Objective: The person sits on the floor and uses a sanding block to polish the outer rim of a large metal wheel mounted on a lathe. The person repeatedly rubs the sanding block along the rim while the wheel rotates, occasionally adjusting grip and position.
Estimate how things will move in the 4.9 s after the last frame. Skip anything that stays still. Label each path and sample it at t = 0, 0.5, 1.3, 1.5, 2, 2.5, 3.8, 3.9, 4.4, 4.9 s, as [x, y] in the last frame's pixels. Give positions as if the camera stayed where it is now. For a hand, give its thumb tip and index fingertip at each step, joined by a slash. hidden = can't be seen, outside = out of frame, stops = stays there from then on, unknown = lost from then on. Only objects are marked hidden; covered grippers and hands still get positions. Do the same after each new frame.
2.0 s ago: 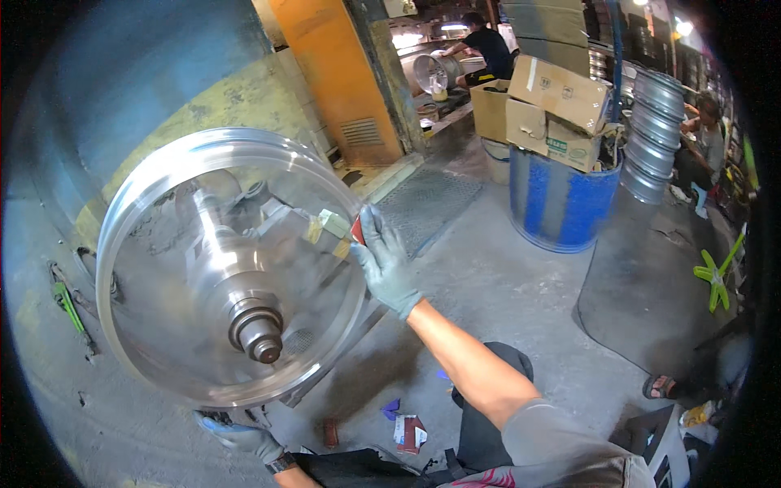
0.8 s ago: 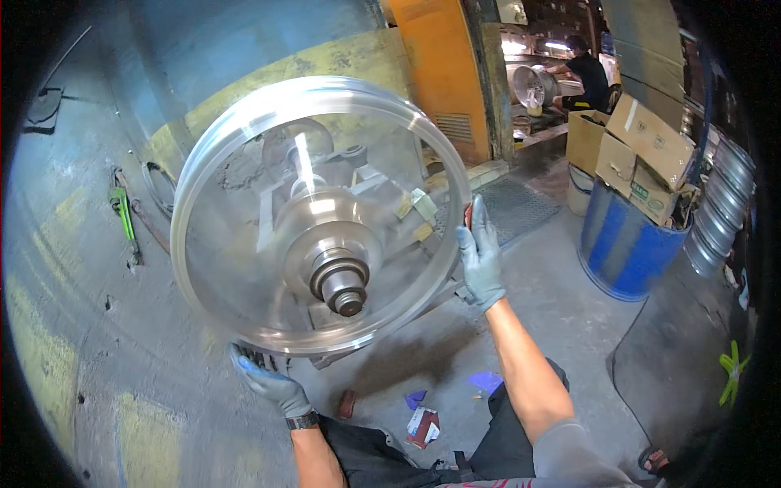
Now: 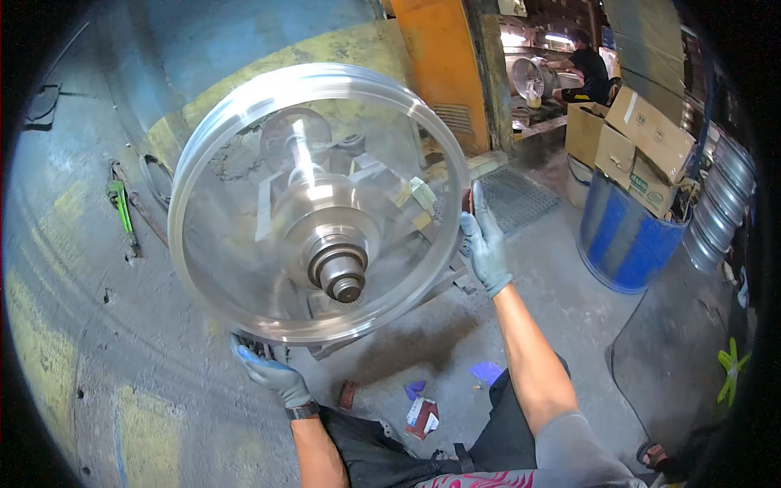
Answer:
red sanding block: [471, 201] [469, 203] [458, 203] [458, 203] [459, 205] [453, 208] [456, 201] stops
left hand: [239, 351]/[231, 333] [240, 351]/[233, 335] [239, 350]/[230, 334] [243, 349]/[230, 334] [237, 353]/[230, 335] [269, 339]/[227, 336] [253, 335]/[227, 330] stops
right hand: [463, 217]/[477, 187] [463, 217]/[474, 190] [451, 219]/[469, 184] [453, 219]/[470, 185] [452, 221]/[469, 187] [451, 225]/[466, 191] [446, 221]/[467, 184] stops

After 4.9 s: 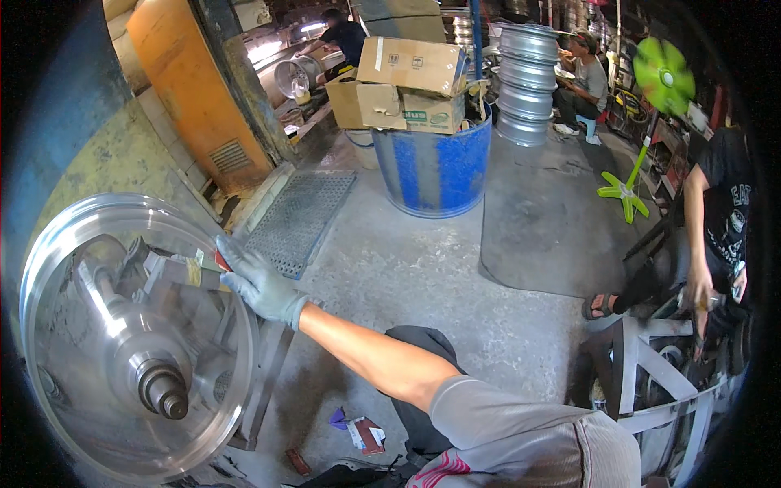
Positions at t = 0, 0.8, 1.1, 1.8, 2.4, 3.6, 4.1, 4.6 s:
red sanding block: [221, 260] [230, 259] [222, 271] [226, 267] [225, 272] [230, 267] [233, 266] [238, 256]
left hand: [178, 473]/[162, 482] [183, 483]/[166, 479] [186, 485]/[166, 486] [186, 483]/[168, 485] outside/[169, 481] stops

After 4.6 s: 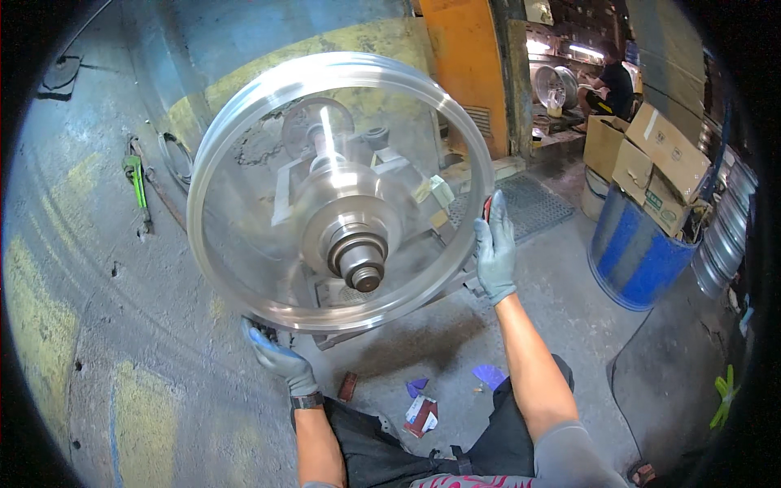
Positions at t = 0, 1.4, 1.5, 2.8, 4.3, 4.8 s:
red sanding block: [488, 207] [476, 206] [474, 206] [468, 204] [491, 207] [497, 206]
left hand: [251, 335]/[247, 317] [276, 322]/[243, 314] [266, 323]/[239, 314] [259, 312]/[243, 300] [254, 336]/[246, 318] [259, 334]/[250, 318]
right hand: [478, 224]/[496, 195] [470, 221]/[474, 200] [471, 220]/[474, 199] [465, 220]/[481, 191] [482, 219]/[499, 192] [483, 219]/[502, 193]

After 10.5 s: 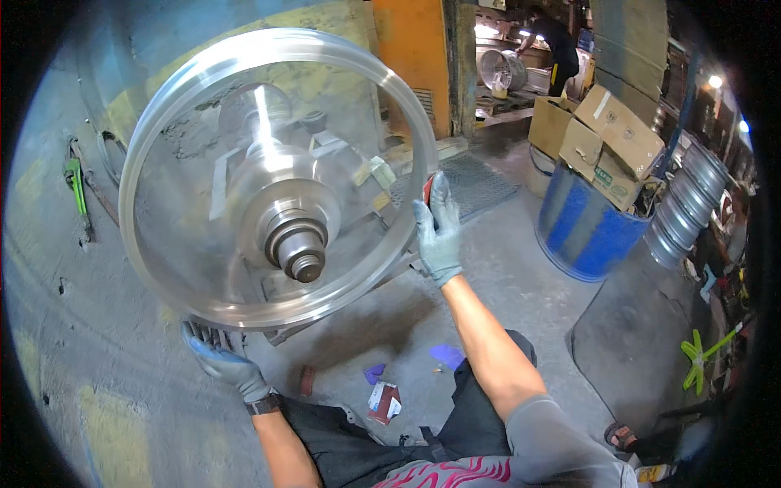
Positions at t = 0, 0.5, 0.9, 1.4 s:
red sanding block: [428, 190] [428, 190] [418, 194] [413, 194]
left hand: [192, 342]/[185, 323] [220, 331]/[185, 324] [202, 333]/[179, 322] [195, 336]/[181, 325]

